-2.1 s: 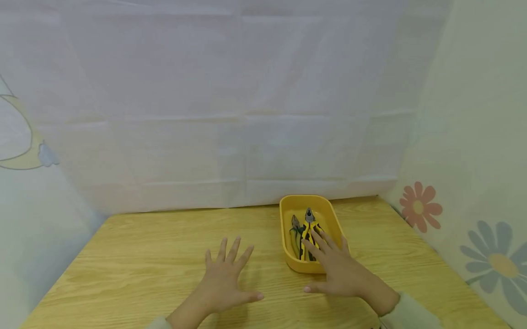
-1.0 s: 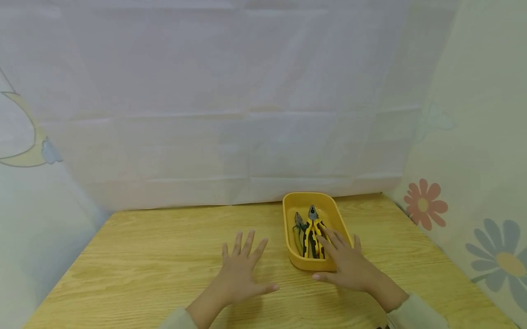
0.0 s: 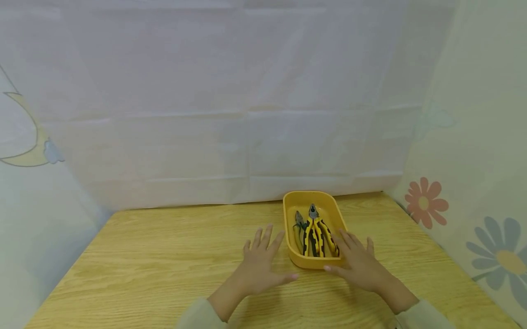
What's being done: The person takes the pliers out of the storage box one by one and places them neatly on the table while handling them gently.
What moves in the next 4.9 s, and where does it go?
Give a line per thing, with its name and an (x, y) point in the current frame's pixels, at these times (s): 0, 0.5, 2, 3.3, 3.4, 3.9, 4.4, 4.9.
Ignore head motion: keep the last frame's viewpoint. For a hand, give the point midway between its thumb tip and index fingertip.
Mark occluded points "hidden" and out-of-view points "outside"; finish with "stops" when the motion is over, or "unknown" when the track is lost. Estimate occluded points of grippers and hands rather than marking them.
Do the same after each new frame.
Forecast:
right hand: (335, 251) (339, 251) (344, 245) stops

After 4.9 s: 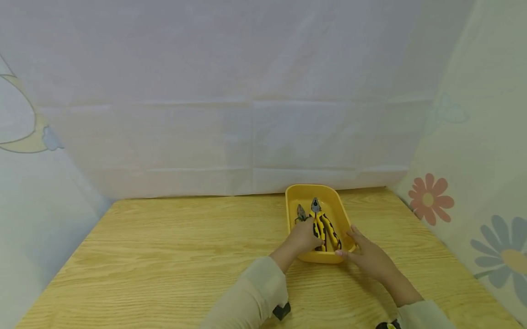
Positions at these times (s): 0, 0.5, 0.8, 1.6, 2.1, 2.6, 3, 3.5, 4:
yellow and black pliers: (316, 222) (316, 222) (316, 222) (316, 222) (317, 221) (317, 221) (316, 221) (318, 216) (313, 212)
left hand: (325, 230) (322, 230) (321, 233) (318, 241) (318, 241) (318, 239) (316, 240) (318, 238) (316, 227)

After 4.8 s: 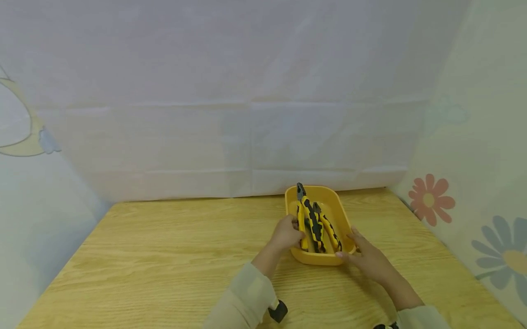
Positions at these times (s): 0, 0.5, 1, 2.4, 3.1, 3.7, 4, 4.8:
yellow and black pliers: (306, 211) (296, 210) (286, 211) (270, 223) (270, 227) (270, 229) stops
left hand: (309, 230) (301, 231) (290, 232) (274, 243) (273, 246) stops

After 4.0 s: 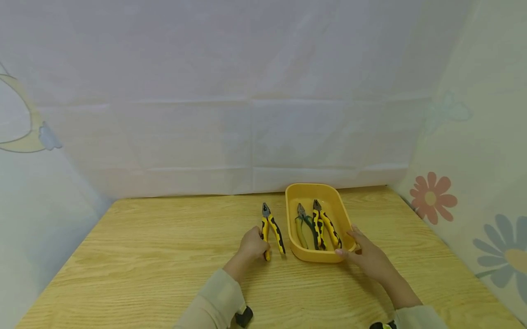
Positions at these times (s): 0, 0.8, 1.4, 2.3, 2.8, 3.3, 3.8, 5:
left hand: (271, 246) (272, 246) (272, 246) (272, 246) (272, 245) (273, 243) (271, 245) (285, 232)

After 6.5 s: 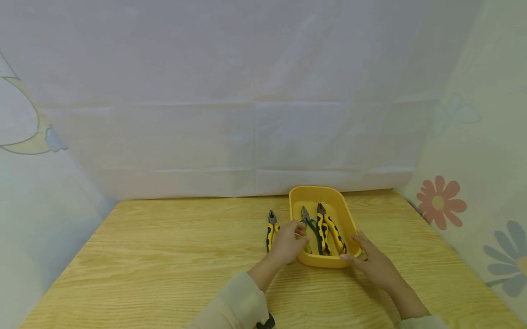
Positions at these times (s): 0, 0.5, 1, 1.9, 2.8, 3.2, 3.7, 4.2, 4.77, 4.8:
left hand: (315, 234) (320, 236) (326, 235) (329, 235) (330, 241) (329, 242) (327, 240) (328, 236) stops

